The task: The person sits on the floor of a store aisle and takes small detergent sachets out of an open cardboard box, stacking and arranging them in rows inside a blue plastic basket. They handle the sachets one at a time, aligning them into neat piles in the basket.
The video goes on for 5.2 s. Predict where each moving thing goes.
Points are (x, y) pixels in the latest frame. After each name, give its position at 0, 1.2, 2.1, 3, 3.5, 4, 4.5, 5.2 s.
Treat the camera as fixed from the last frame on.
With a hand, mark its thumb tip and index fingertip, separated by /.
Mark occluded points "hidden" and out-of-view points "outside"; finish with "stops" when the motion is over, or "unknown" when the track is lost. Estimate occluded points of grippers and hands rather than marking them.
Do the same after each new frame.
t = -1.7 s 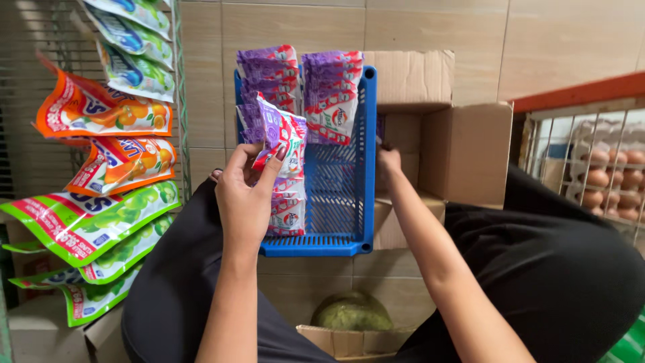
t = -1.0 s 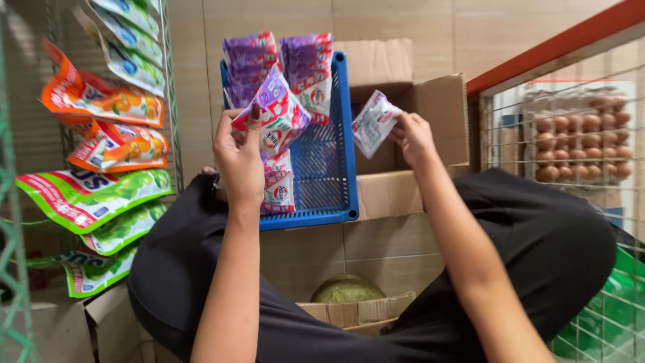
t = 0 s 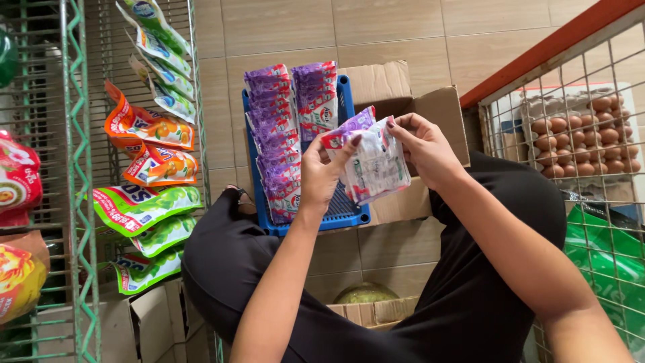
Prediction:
purple and white detergent sachet: (346, 131) (336, 137) (330, 119) (294, 124) (269, 120) (262, 123) (253, 123) (254, 122)
purple and white detergent sachet: (375, 163) (366, 143) (369, 139) (407, 101) (381, 136) (364, 147) (322, 142) (315, 121)
left hand: (353, 143)/(347, 139) (342, 138)/(337, 128) (337, 126)/(330, 120) (269, 118)/(277, 112) (240, 118)/(246, 110) (228, 124)/(237, 113) (218, 125)/(226, 115) (222, 122)/(232, 116)
right hand: (393, 124)/(391, 127) (365, 176)/(353, 163) (384, 133)/(383, 133) (430, 97)/(427, 88) (382, 136)/(380, 115) (370, 141)/(367, 128) (340, 141)/(338, 137) (310, 107)/(306, 104)

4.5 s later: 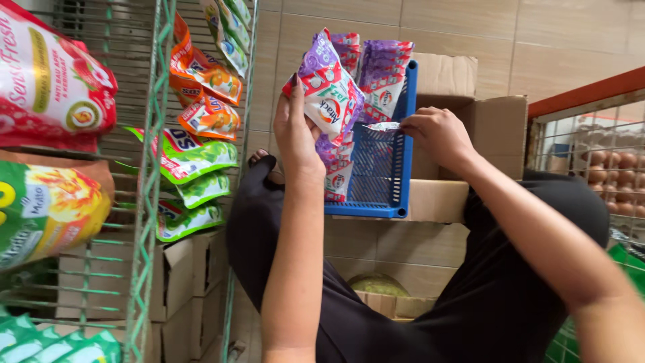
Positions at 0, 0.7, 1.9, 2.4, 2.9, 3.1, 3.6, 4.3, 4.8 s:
purple and white detergent sachet: (328, 91) (329, 92) (411, 119) (458, 96) (443, 130) (440, 117) (444, 125) (405, 114) (382, 114)
purple and white detergent sachet: (384, 126) (379, 102) hidden (395, 101) (395, 101) (395, 101) (395, 101) (395, 101) hidden
left hand: (294, 85)/(300, 76) (299, 83)/(307, 78) (386, 97)/(394, 98) (408, 108)/(389, 75) (433, 142)/(430, 127) (434, 135)/(429, 126) (430, 116)/(430, 104) (350, 69)/(370, 68) (346, 76)/(361, 71)
right hand: (403, 129)/(401, 124) (377, 86)/(373, 82) (432, 136)/(421, 120) (466, 105)/(468, 87) (457, 124)/(471, 62) (465, 121)/(465, 93) (459, 130)/(457, 112) (410, 111)/(411, 103) (386, 101)/(387, 90)

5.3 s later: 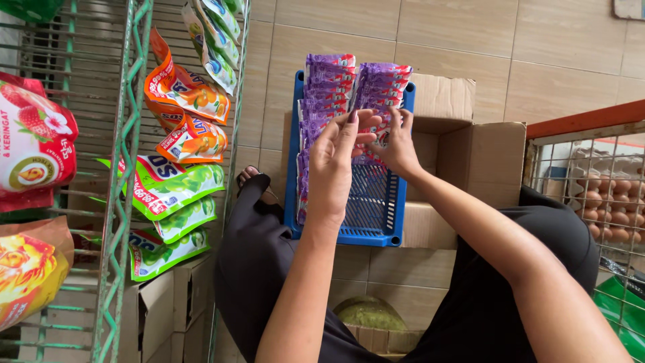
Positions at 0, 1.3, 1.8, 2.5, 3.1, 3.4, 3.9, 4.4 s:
purple and white detergent sachet: hidden hidden hidden hidden hidden hidden (406, 150) (472, 179)
purple and white detergent sachet: hidden hidden hidden hidden (405, 149) (405, 149) (408, 142) (468, 162)
left hand: (351, 117)/(369, 113) (351, 124)/(366, 118) (348, 126)/(363, 120) (335, 130)/(351, 124) (372, 145)/(380, 143) (377, 145)/(382, 142) (362, 134)/(369, 132) (386, 141)/(388, 132)
right hand: (360, 138)/(386, 88) (364, 141)/(363, 114) (358, 154)/(351, 117) (384, 156)/(385, 96) (440, 181)/(455, 147) (405, 157)/(418, 145) (403, 148)/(406, 142) (500, 172)/(498, 167)

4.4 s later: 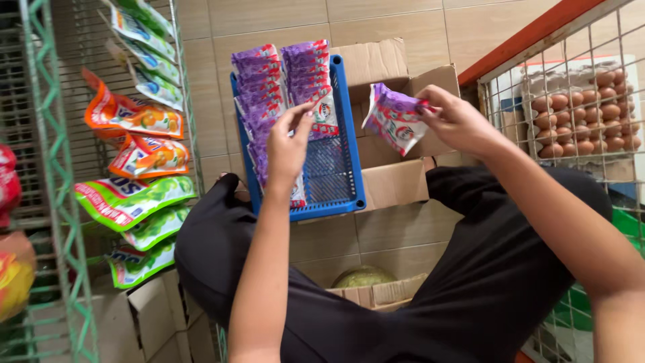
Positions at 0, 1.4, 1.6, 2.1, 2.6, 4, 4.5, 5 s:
purple and white detergent sachet: (400, 125) (340, 113) (340, 99) (317, 123) (316, 125) hidden (313, 128) hidden
purple and white detergent sachet: (389, 111) (309, 105) (249, 104) (233, 100) (237, 95) (352, 120) (366, 95) (317, 131)
left hand: (308, 110)/(310, 103) (291, 127)/(283, 112) (244, 120)/(244, 118) (228, 121)/(224, 114) (233, 118)/(237, 118) (350, 141)/(341, 121) (262, 113)/(279, 108) (246, 124)/(265, 117)
right hand: (421, 112)/(419, 108) (360, 123)/(358, 121) (355, 113)/(356, 104) (319, 126)/(323, 118) (317, 122)/(329, 117) (370, 137)/(364, 127) (373, 104)/(376, 90) (312, 129)/(322, 118)

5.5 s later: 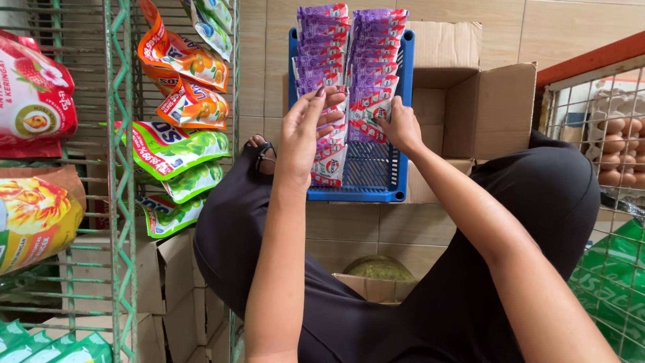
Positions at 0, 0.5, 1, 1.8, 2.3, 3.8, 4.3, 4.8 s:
blue plastic basket: (349, 117) (349, 117) (352, 117) (444, 118) (449, 117) (474, 123) stops
purple and white detergent sachet: (370, 116) (494, 122) stops
left hand: (318, 94)/(335, 90) (303, 95)/(312, 88) (293, 112)/(290, 106) (389, 116)/(388, 104) (339, 94)/(337, 73) (422, 129)/(421, 86) (313, 103)/(319, 65) (315, 131)/(312, 91)
right hand: (367, 113)/(389, 100) (387, 110)/(419, 80) (395, 129)/(404, 103) (488, 133)/(507, 118) (473, 117)/(512, 70) (510, 117)/(547, 76) (351, 134)/(357, 93) (352, 106)/(347, 75)

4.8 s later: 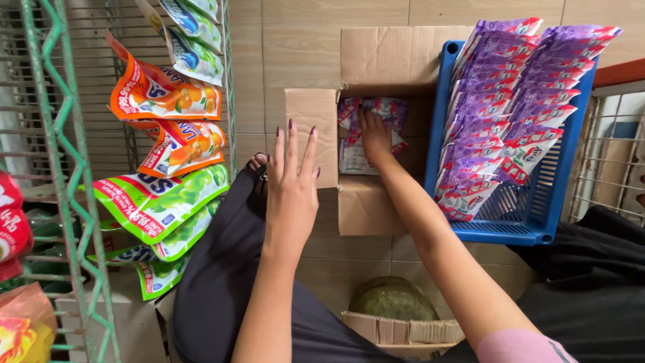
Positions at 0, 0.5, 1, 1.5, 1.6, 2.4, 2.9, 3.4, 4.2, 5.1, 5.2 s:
bunch of purple and white detergent sachets: (381, 119) (398, 145) (430, 159) (470, 167) (463, 156) (475, 151) (513, 145) (500, 145) (505, 163) (501, 157) (502, 158)
left hand: (319, 172)/(313, 130) (336, 171)/(328, 137) (377, 130)/(369, 107) (429, 148)/(427, 127) (407, 133)/(402, 114) (449, 160)/(443, 136) (478, 159)/(472, 143) (477, 146)/(472, 128) (473, 155)/(472, 137) (489, 164)/(488, 134) (490, 164)/(492, 136)
right hand: (361, 123)/(354, 89) (366, 135)/(365, 128) (449, 177)/(449, 154) (524, 168)/(515, 151) (524, 168)/(519, 151) (541, 141)/(531, 130) (564, 157)/(577, 135) (565, 159)/(571, 151) (579, 160)/(573, 138) (564, 173)/(548, 163) (559, 166)/(546, 156)

